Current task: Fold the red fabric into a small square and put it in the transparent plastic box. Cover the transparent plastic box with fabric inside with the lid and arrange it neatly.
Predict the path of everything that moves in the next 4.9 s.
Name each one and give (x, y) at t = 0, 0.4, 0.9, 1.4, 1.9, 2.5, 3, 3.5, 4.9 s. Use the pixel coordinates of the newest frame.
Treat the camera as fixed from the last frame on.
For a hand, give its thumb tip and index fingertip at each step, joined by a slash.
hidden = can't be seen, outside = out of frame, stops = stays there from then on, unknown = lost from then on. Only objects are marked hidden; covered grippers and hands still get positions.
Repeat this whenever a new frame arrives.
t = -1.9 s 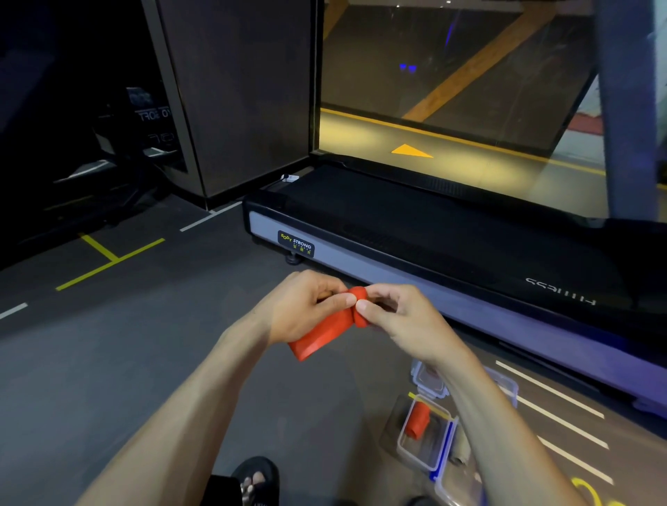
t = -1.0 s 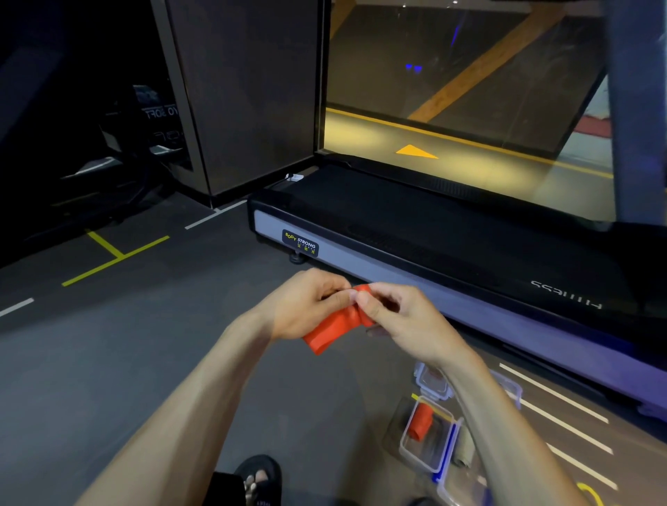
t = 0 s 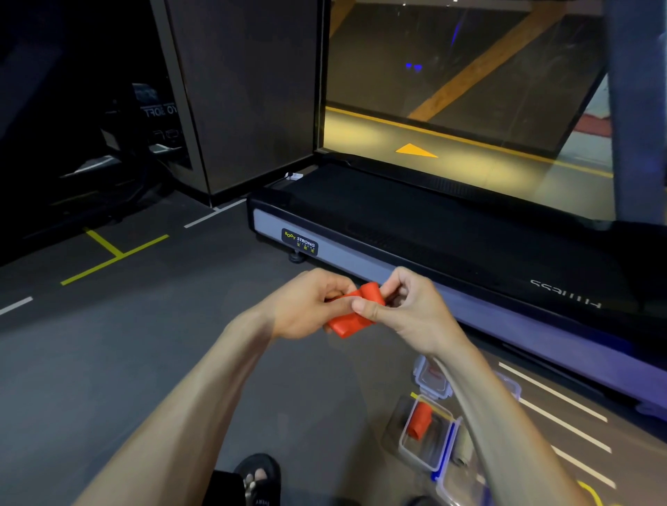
red fabric strip: (354, 314) (349, 312) (365, 305) (367, 309) (363, 282) (385, 277) (420, 275) (428, 368) (394, 422)
small clear plastic box: (426, 435) (426, 435) (426, 435) (426, 435) (426, 435) (426, 435) (426, 435) (426, 435) (392, 422)
thick red fabric roll: (420, 421) (420, 421) (420, 421) (420, 421) (420, 421) (420, 421) (420, 421) (420, 421) (391, 405)
left hand: (364, 302)/(353, 315) (359, 301)/(346, 315) (353, 301)/(357, 313) (376, 301)/(357, 322) (355, 295)/(369, 284) (384, 293)/(389, 269) (425, 292)/(422, 273) (416, 364)/(413, 353) (382, 405)/(385, 400)
right hand: (351, 306)/(384, 300) (350, 297)/(350, 299) (354, 307)/(378, 300) (347, 326)/(377, 306) (374, 288)/(366, 287) (391, 287)/(384, 277) (426, 281)/(426, 273) (431, 367)/(436, 364) (402, 410)/(407, 408)

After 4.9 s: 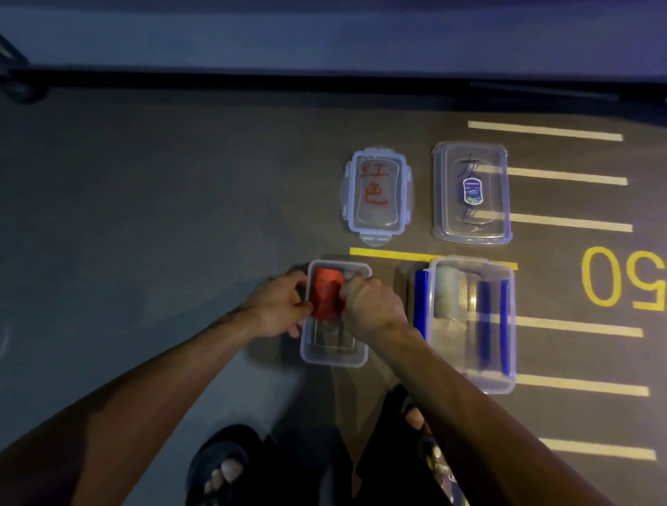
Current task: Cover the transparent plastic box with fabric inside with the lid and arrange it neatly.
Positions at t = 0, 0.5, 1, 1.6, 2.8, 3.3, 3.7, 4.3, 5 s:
small clear lid with red writing: (377, 194) (377, 194) (366, 190) (337, 300) (339, 321) stops
left hand: (310, 306)/(312, 297) (327, 227)/(329, 231) (346, 212)/(344, 213) (311, 319)/(300, 323) (315, 322)/(307, 312) (319, 277)/(325, 270) (312, 298)/(303, 288) (312, 325)/(309, 314) (312, 322)/(327, 260)
right hand: (343, 301)/(351, 286) (387, 237)/(380, 224) (382, 234)/(377, 223) (372, 305)/(370, 308) (362, 280)/(361, 273) (375, 277)/(368, 278) (372, 293)/(387, 293) (364, 305)/(371, 307) (367, 305)/(371, 317)

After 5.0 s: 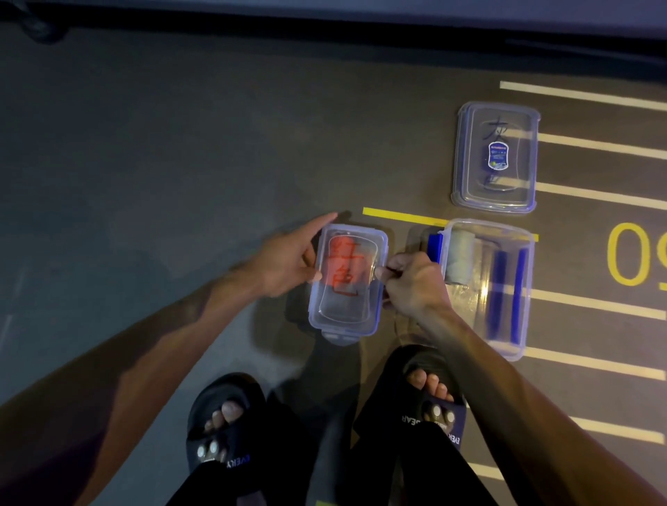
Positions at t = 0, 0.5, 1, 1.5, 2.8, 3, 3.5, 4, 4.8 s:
red fabric strip: (360, 269) (360, 269) (360, 269) (360, 269) (360, 269) (360, 269) (360, 269) (370, 253) (386, 226)
small clear plastic box: (348, 283) (351, 282) (357, 272) (357, 272) (357, 272) (357, 272) (357, 272) (357, 272) (381, 237)
small clear lid with red writing: (348, 281) (351, 279) (358, 270) (358, 270) (358, 270) (358, 270) (358, 270) (358, 270) (382, 234)
large clear box with blue latches: (487, 287) (487, 287) (487, 287) (487, 287) (487, 287) (487, 287) (485, 292) (480, 291) (465, 247)
large clear lid with blue label: (496, 158) (496, 158) (496, 158) (498, 156) (485, 289) (483, 288) (484, 289) (480, 288) (465, 242)
thick red fabric roll: (340, 261) (340, 261) (340, 261) (340, 261) (340, 261) (340, 261) (340, 261) (350, 245) (368, 220)
left hand: (319, 276)/(339, 213) (336, 334)/(338, 257) (346, 242)/(338, 194) (456, 200)/(454, 185) (455, 285)/(440, 287) (453, 281)/(436, 271) (452, 277)/(440, 277) (400, 247)/(407, 241) (344, 231)/(355, 221)
right hand: (377, 266)/(380, 278) (377, 264)/(384, 270) (411, 241)/(407, 251) (522, 197)/(518, 198) (530, 300)/(526, 303) (527, 292)/(525, 293) (525, 290)/(528, 292) (529, 294)/(529, 290) (459, 311)/(507, 245)

